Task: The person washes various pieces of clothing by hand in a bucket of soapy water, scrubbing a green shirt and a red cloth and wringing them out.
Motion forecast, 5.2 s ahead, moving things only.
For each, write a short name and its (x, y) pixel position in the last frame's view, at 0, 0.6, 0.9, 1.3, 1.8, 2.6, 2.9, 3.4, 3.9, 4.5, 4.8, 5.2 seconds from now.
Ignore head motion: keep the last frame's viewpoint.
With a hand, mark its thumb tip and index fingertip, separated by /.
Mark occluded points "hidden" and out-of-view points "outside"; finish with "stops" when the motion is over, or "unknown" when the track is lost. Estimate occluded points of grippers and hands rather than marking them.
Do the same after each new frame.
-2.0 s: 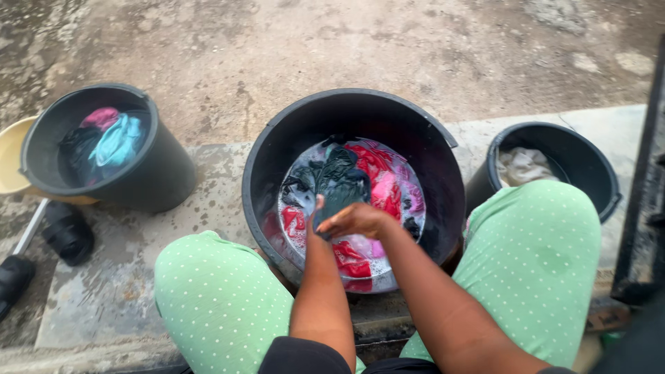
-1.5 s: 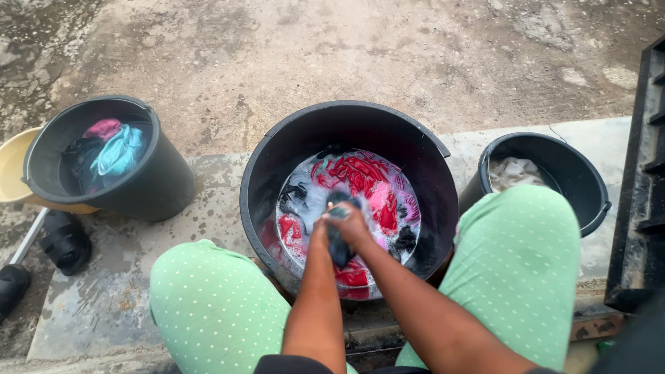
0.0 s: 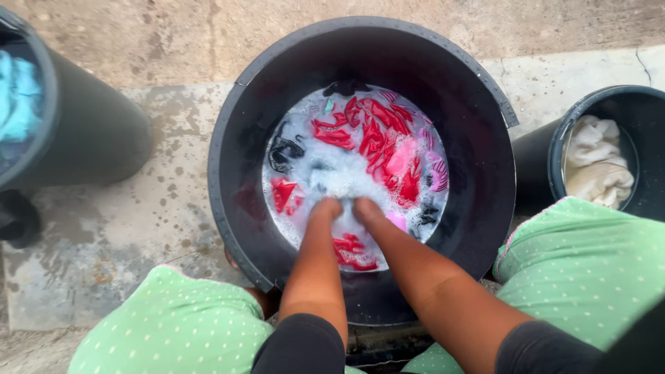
dark green shirt: (331, 174) (356, 171) (379, 177) (410, 186) (382, 161) (423, 206) (417, 185) (467, 271) (449, 235) (405, 164) (388, 195) (398, 243)
left hand: (338, 207)/(335, 204) (339, 155)/(316, 136) (349, 147)/(343, 136) (382, 113)/(350, 51) (395, 137)/(389, 101) (425, 167)/(444, 159) (431, 195)/(405, 176) (458, 234)/(505, 220) (461, 215)/(448, 157) (433, 166)/(389, 141) (410, 157)/(405, 143) (428, 216)/(426, 201)
right hand: (355, 190)/(352, 204) (373, 170)/(370, 159) (395, 182)/(390, 150) (388, 162)/(389, 105) (401, 21)/(369, 32) (415, 85)/(420, 69) (401, 133)/(398, 112) (460, 169)/(386, 166) (453, 176)/(444, 129) (382, 96)/(395, 96) (425, 166)/(386, 117) (425, 169)/(436, 160)

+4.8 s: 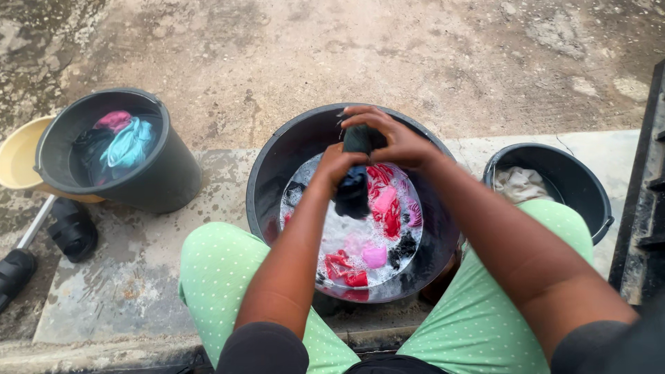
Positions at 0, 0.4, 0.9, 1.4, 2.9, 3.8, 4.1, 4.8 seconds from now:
dark green shirt: (354, 171) (357, 190) (363, 177) (358, 171) (363, 133) (192, 135) (138, 151) (138, 151)
left hand: (369, 159)/(368, 155) (376, 180)/(377, 179) (368, 193)/(371, 152) (351, 184)/(351, 151) (360, 157)/(348, 141) (172, 133)/(169, 152) (193, 123)/(167, 136) (341, 162)/(338, 145)
right hand: (372, 154)/(351, 128) (372, 153)/(375, 145) (381, 166)/(382, 155) (362, 192)/(360, 181) (331, 185)/(332, 177) (329, 177)/(321, 154) (336, 184)/(329, 171) (365, 205)/(366, 202)

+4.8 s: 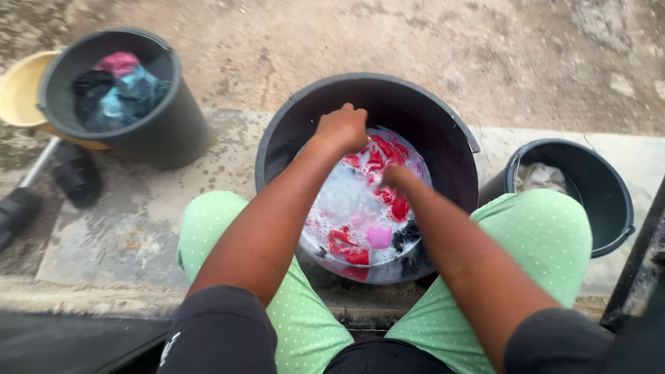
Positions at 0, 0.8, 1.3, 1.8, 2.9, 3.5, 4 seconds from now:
red cloth: (384, 166) (384, 166) (384, 166) (384, 166) (400, 83) (361, 178) (347, 180)
left hand: (361, 140)/(360, 121) (358, 145)/(360, 134) (356, 141)/(357, 129) (349, 135)/(350, 130) (399, 79)/(408, 72) (358, 136)/(371, 129) (352, 176)/(356, 188)
right hand: (378, 188)/(380, 185) (380, 178)/(403, 166) (394, 199)/(405, 180) (308, 215)/(308, 219) outside (373, 208)/(378, 203) (345, 207)/(350, 206)

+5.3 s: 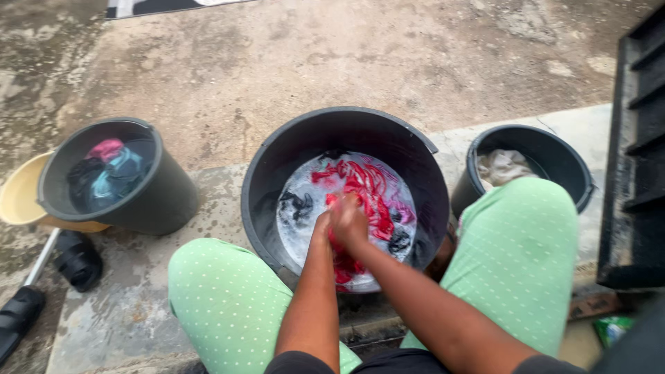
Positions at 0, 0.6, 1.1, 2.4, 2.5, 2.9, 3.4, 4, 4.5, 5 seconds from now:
red cloth: (348, 234) (347, 228) (349, 232) (363, 232) (363, 218) (360, 239) (354, 233) (354, 224) (342, 179) (342, 227)
left hand: (337, 200)/(347, 208) (333, 192)/(343, 194) (342, 198)/(355, 200) (331, 192)/(360, 186) (322, 192)/(352, 185) (340, 189)/(370, 190) (344, 206)/(344, 197) (342, 203)/(343, 188) (274, 167)/(277, 160) (335, 223)/(325, 215)
right hand: (335, 209)/(339, 204) (351, 186)/(347, 189) (335, 197)/(341, 186) (343, 197)/(343, 186) (324, 235)/(319, 222) (362, 188)/(365, 187) (349, 204)/(353, 195) (367, 182)/(366, 184) (408, 120)/(406, 109) (351, 199)/(344, 185)

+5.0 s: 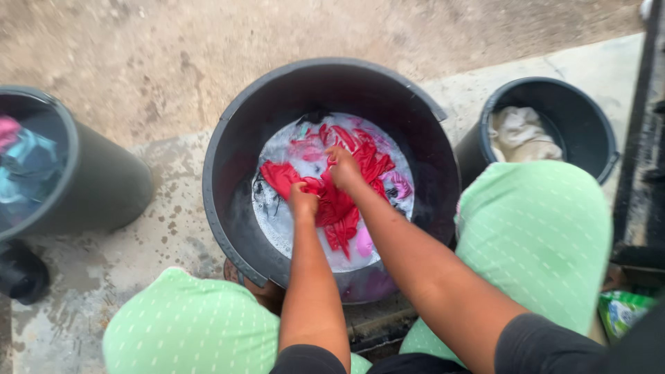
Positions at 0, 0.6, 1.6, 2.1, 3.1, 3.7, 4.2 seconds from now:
red cloth: (327, 197) (329, 223) (349, 189) (363, 208) (349, 209) (342, 201) (334, 176)
left hand: (318, 194)/(305, 185) (312, 197)/(305, 195) (345, 170)/(353, 171) (350, 174)/(360, 171) (344, 178)/(353, 178) (333, 173)/(353, 179) (313, 164)/(303, 157)
right hand: (334, 167)/(325, 151) (320, 200)/(315, 192) (345, 182)/(343, 174) (353, 173)/(352, 168) (356, 168)/(349, 151) (339, 182)/(325, 193) (369, 152)/(380, 132)

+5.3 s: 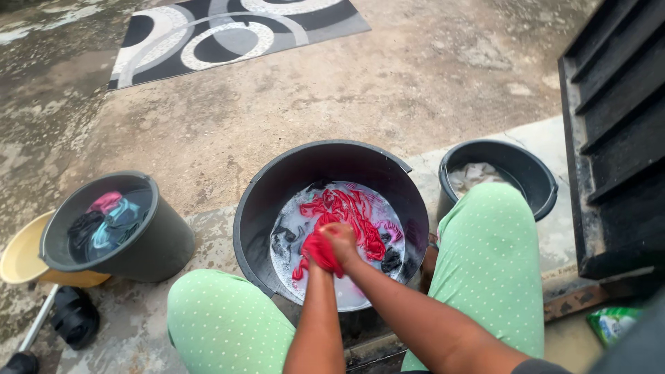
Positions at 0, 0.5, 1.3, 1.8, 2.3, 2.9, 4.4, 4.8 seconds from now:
red cloth: (324, 249) (328, 243) (348, 252) (348, 261) (333, 251) (335, 280) (347, 262) (333, 263)
left hand: (327, 226)/(334, 223) (315, 235)/(324, 228) (333, 221)/(340, 221) (337, 225)/(346, 229) (292, 212)/(291, 213) (312, 240)/(311, 239) (333, 233)/(341, 233) (319, 236)/(328, 235)
right hand: (330, 229)/(329, 227) (306, 254)/(303, 253) (339, 221)/(342, 215) (331, 221)/(331, 225) (348, 227)/(349, 219) (331, 266)/(327, 247) (337, 236)/(337, 225) (307, 257)/(301, 244)

